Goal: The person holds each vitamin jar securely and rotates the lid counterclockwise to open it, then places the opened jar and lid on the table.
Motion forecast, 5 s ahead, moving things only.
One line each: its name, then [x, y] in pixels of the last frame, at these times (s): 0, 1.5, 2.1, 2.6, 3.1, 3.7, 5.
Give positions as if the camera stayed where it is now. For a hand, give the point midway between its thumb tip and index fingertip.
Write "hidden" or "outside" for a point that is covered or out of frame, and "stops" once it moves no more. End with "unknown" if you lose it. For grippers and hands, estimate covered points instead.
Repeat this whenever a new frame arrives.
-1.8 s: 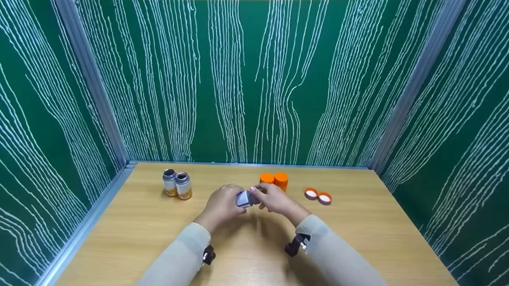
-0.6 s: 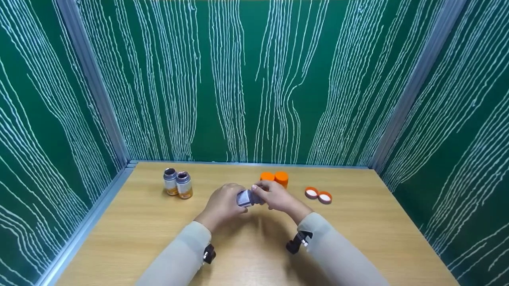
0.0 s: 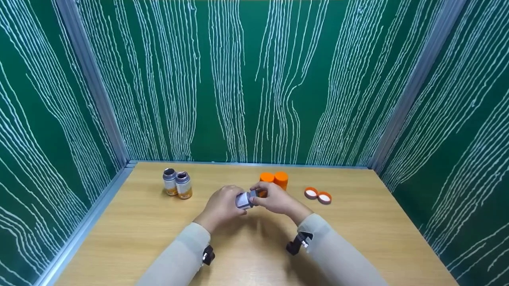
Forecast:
grey vitamin jar with label: [243, 201] [241, 200] [241, 200] [234, 195] [214, 191] [207, 193] [204, 191]
orange and grey lid: [258, 195] [258, 194] [262, 194] [265, 188] [295, 177] [333, 188] [335, 197]
left hand: [257, 202] [255, 201] [255, 201] [247, 195] [225, 190] [218, 193] [213, 186]
right hand: [261, 194] [259, 195] [263, 197] [271, 187] [304, 176] [341, 186] [340, 194]

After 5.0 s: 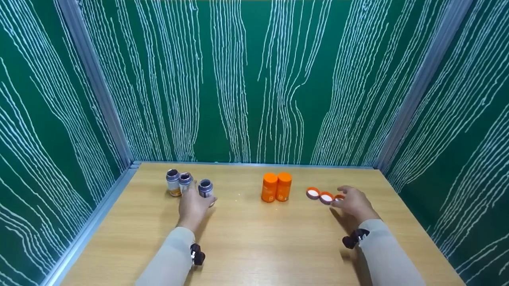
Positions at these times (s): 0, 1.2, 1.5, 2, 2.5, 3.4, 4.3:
orange vitamin jar: [269, 191] [269, 191] [269, 190] [271, 192] [272, 196] [250, 191] [245, 200]
orange lid: [270, 177] [270, 177] [270, 178] [272, 182] [274, 187] [258, 184] [255, 198]
left hand: [215, 187] [272, 183] [277, 185] [282, 189] [284, 191] [265, 188] [258, 198]
right hand: [344, 195] [303, 169] [300, 168] [300, 170] [301, 170] [281, 170] [262, 188]

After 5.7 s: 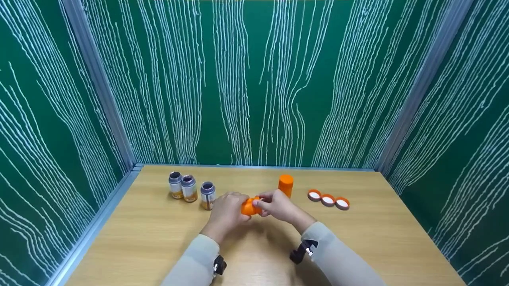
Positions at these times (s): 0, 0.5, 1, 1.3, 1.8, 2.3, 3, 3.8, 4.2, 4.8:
right hand: [263, 201] [262, 199] [267, 191] [267, 191] [267, 194] [268, 197] [268, 199] [267, 197] [268, 200] [268, 192]

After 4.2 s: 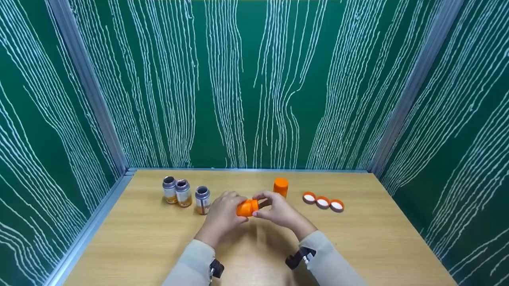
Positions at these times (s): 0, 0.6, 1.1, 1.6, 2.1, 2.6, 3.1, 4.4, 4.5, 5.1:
orange lid: [254, 205] [255, 206] [254, 206] [254, 207] [257, 208] [256, 209] [255, 206] [257, 204] [257, 204] [267, 198]
right hand: [263, 204] [263, 196] [263, 200] [263, 204] [264, 197] [264, 200] [263, 204] [264, 201] [264, 201] [273, 197]

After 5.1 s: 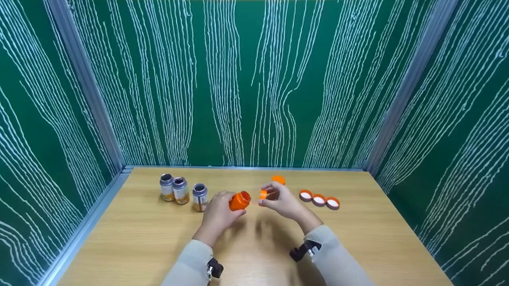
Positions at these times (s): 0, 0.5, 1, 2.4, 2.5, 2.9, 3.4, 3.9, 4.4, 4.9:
orange vitamin jar: [239, 202] [227, 200] [223, 201] [217, 196] stops
orange lid: [263, 195] [287, 187] [321, 189] [340, 205] stops
left hand: [252, 201] [238, 199] [234, 201] [225, 197] [226, 198] [239, 197] [254, 196] [267, 192] [273, 194] [271, 195]
right hand: [270, 194] [294, 185] [331, 186] [350, 206] [349, 205] [345, 190] [311, 176] [289, 175] [285, 179] [282, 179]

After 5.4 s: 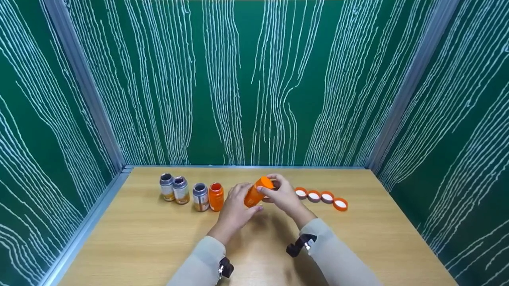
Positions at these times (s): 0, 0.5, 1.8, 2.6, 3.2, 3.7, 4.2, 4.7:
orange vitamin jar: [254, 196] [251, 202] [253, 208] stops
orange lid: [265, 184] [260, 193] [262, 203] stops
left hand: [268, 193] [264, 199] [267, 206] stops
right hand: [272, 181] [267, 191] [268, 198] [267, 197] [268, 195] [268, 199] [268, 202] [268, 193]

